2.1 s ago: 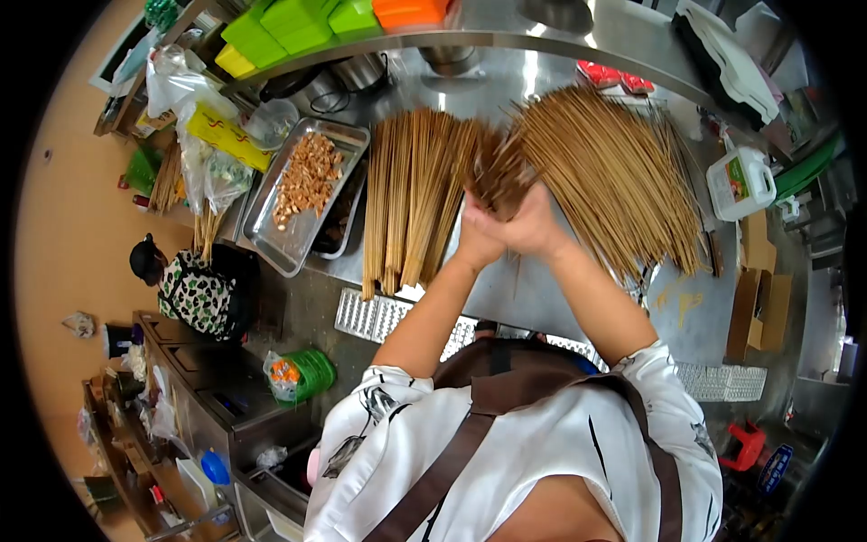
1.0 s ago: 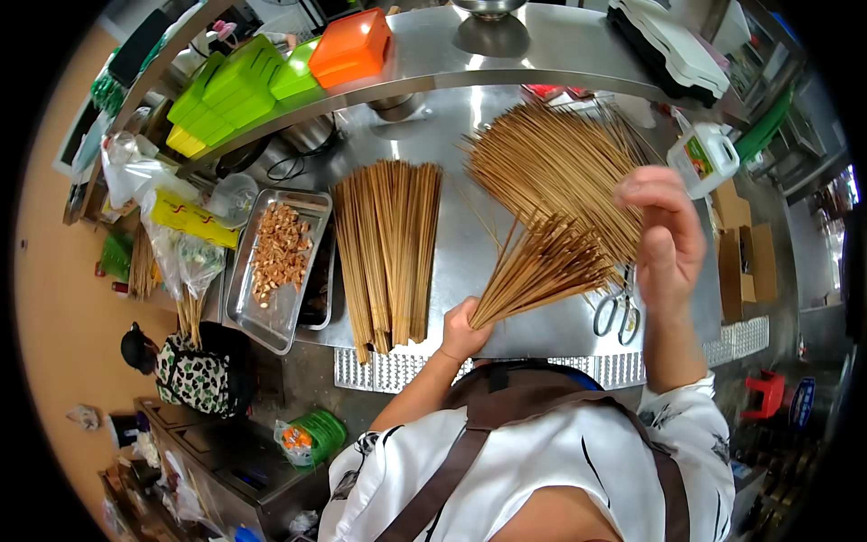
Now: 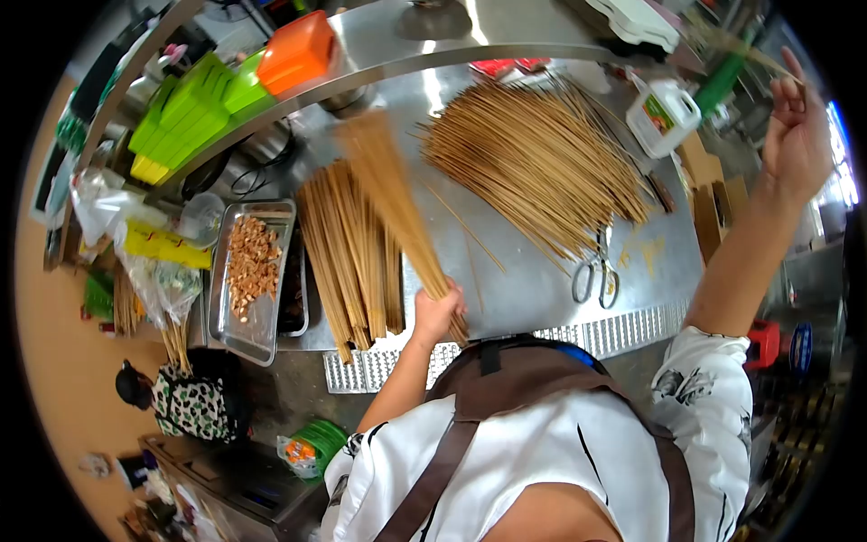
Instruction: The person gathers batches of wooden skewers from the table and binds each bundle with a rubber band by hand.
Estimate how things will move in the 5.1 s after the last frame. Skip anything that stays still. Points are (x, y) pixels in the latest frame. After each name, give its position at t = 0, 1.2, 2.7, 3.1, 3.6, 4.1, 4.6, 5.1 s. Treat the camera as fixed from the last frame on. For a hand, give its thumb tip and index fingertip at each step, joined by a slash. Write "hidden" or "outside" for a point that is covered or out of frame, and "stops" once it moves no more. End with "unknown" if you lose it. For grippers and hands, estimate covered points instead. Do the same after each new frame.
bundle of wooden skewers: (404, 224) (486, 194) (451, 209) (429, 244) (425, 245) (435, 240) (409, 231) (395, 246)
left hand: (458, 293)/(455, 290) (539, 258)/(526, 252) (497, 253)/(495, 250) (454, 326)/(438, 316) (447, 328)/(448, 329) (442, 329)/(434, 315) (470, 275)/(473, 256) (449, 298)/(446, 279)

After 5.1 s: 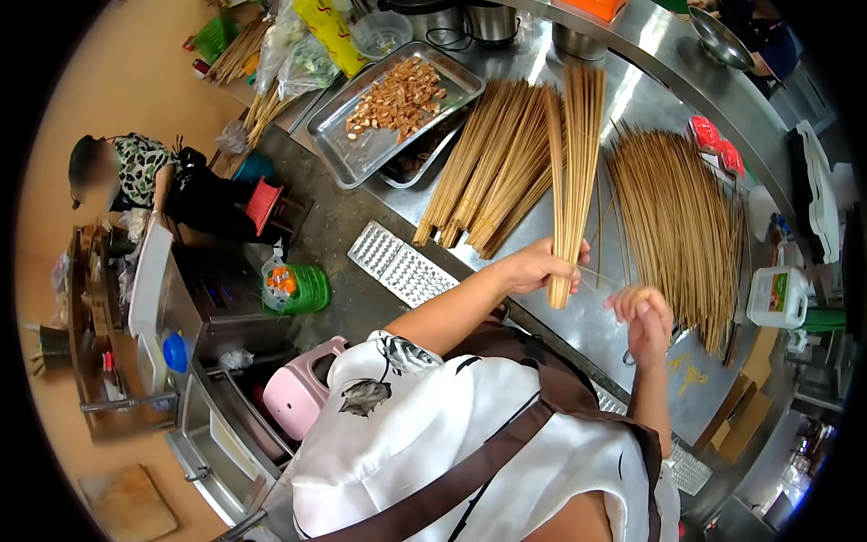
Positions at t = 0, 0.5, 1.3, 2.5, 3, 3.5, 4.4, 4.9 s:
bundle of wooden skewers: (572, 192) (548, 133) (613, 167) (539, 148) (555, 149) (462, 83) (474, 144) (474, 144)
yellow rubber band: (596, 276) (597, 251) (619, 250) (617, 199) (626, 205) hidden hidden hidden
left hand: (578, 270)/(584, 254) (589, 251)/(591, 231) (612, 266)/(605, 256) (601, 155)/(597, 170) (611, 153)/(605, 164) (513, 144)/(501, 141) (631, 246)/(605, 209) (644, 242)/(622, 228)
right hand: (639, 310)/(632, 314) (603, 275)/(615, 246) (618, 269)/(617, 253) (622, 223)/(648, 216) (616, 224)/(643, 216) (603, 270)/(645, 248) (599, 263)/(611, 253) (624, 252)/(630, 249)

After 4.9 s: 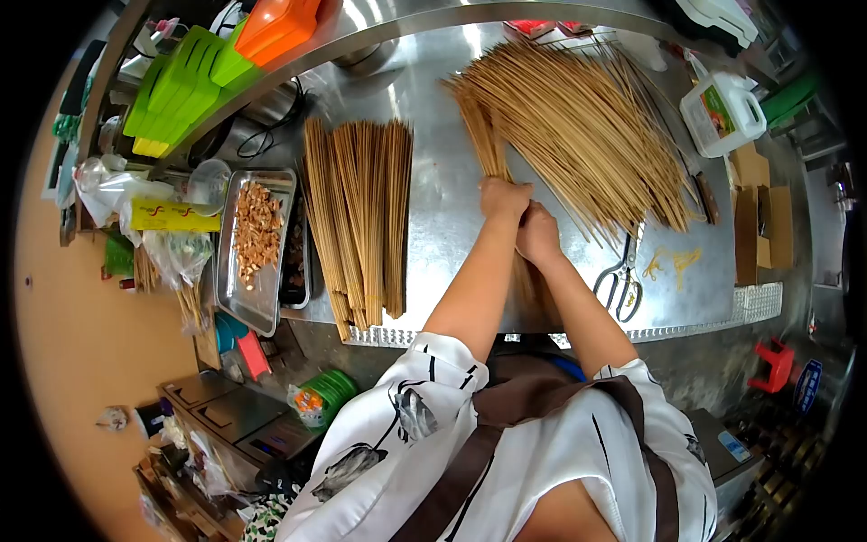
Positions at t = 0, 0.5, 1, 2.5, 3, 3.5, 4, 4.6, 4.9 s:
bundle of wooden skewers: (505, 203) (498, 197) (473, 200) (462, 203) (491, 224) (493, 199) (537, 212) (533, 199) (600, 188)
yellow rubber band: hidden hidden hidden hidden hidden hidden hidden (679, 270) (628, 285)
left hand: (528, 187)/(500, 188) (503, 190)/(492, 190) (474, 193)/(463, 192) (498, 239)/(487, 202) (517, 245)/(504, 207) (516, 265)/(511, 242) (537, 365)/(531, 355) (562, 323)/(557, 310) (626, 288)/(619, 281)
right hand: (511, 218)/(519, 205) (507, 223)/(520, 196) (519, 221)/(516, 201) (433, 247)/(435, 194) (446, 268)/(446, 207) (468, 257)/(472, 226) (651, 256)/(651, 248) (680, 279)/(681, 277) (630, 293)/(630, 292)

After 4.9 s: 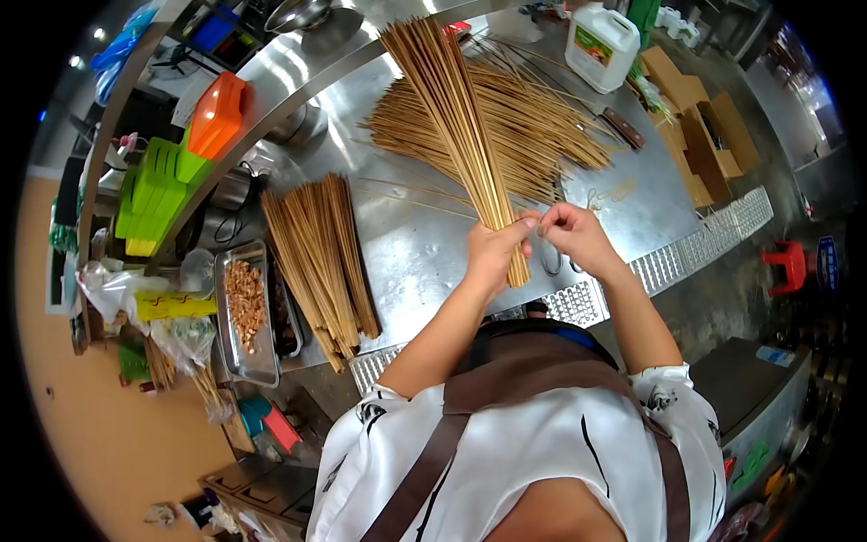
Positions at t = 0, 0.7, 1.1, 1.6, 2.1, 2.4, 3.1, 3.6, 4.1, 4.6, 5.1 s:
bundle of wooden skewers: (467, 152) (417, 155) (347, 198) (356, 173) (379, 142) (347, 159) (262, 314) (243, 291) (280, 228) (311, 277) (361, 226)
yellow rubber band: (538, 222) hidden hidden hidden (392, 274) (373, 303) hidden hidden hidden hidden hidden
left hand: (531, 223)/(525, 221) (492, 245)/(482, 239) (474, 240)/(461, 236) (477, 274)/(468, 266) (404, 298)/(375, 291) (360, 328)/(351, 325) (421, 341)/(398, 283) (347, 289)/(338, 292) (431, 301)/(423, 295) (476, 234)/(457, 226) (445, 271)/(451, 274)
right hand: (547, 230)/(548, 230) (521, 280)/(509, 286) (468, 287)/(472, 262) (455, 316)/(449, 312) (364, 275)/(363, 281) (347, 289)/(347, 289) (399, 340)/(390, 331) (429, 321)/(436, 312) (469, 286)/(460, 281) (471, 273)/(454, 230) (501, 260)/(482, 263)

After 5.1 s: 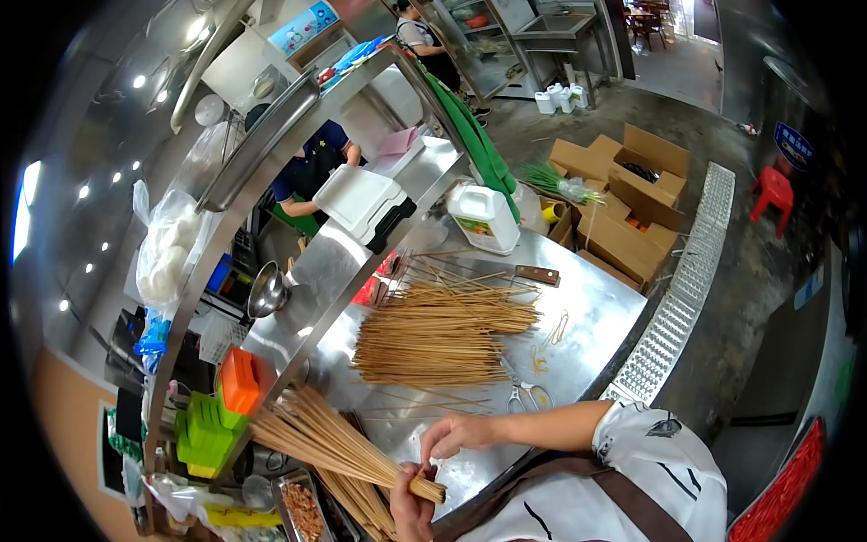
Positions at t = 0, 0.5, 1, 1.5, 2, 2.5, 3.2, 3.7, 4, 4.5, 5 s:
bundle of wooden skewers: (349, 454) (346, 449) (299, 499) (346, 494) (299, 491) (342, 494) stops
bundle of wooden skewers: hidden hidden hidden hidden hidden hidden (408, 401) (416, 415) (410, 413) (409, 414) (377, 461)
left hand: (408, 469)/(414, 470) (420, 477)/(415, 479) (366, 468)/(365, 467) (336, 479)/(346, 479) (323, 494)/(323, 496) (417, 446)/(419, 445) (422, 399)/(404, 405) (417, 407)/(401, 412) (409, 405)/(403, 412) (411, 407)/(403, 410) (374, 447)/(374, 443)
right hand: (434, 454)/(423, 459) (430, 479)/(431, 466) (390, 471)/(394, 477) (378, 487)/(373, 469) (411, 466)/(402, 428) (446, 411)/(436, 371) (438, 432)/(437, 415) (436, 397)/(430, 382) (430, 417)/(429, 413) (420, 420)/(420, 404) (416, 390)/(421, 382)

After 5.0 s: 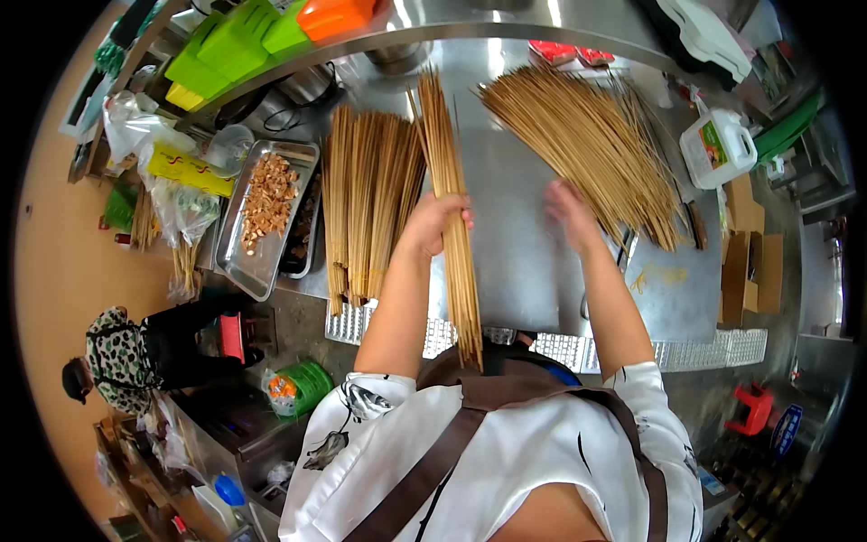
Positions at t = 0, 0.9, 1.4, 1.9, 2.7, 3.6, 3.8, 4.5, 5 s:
bundle of wooden skewers: (451, 217) (511, 160) (518, 206) (526, 191) (516, 161) (514, 213) (504, 237) (554, 207) (487, 200)
yellow rubber band: hidden hidden hidden hidden hidden (672, 294) (647, 285) (597, 265) hidden
left hand: (468, 199)/(467, 194) (516, 232)/(508, 175) (518, 241)/(516, 212) (515, 236)/(513, 217) (507, 223)/(502, 215) (539, 242)/(533, 221) (529, 277)/(526, 258) (583, 265)/(572, 253) (525, 243)/(514, 232)
right hand: (554, 186)/(555, 181) (471, 219)/(471, 200) (483, 237)/(504, 159) (443, 206)/(435, 136) unknown

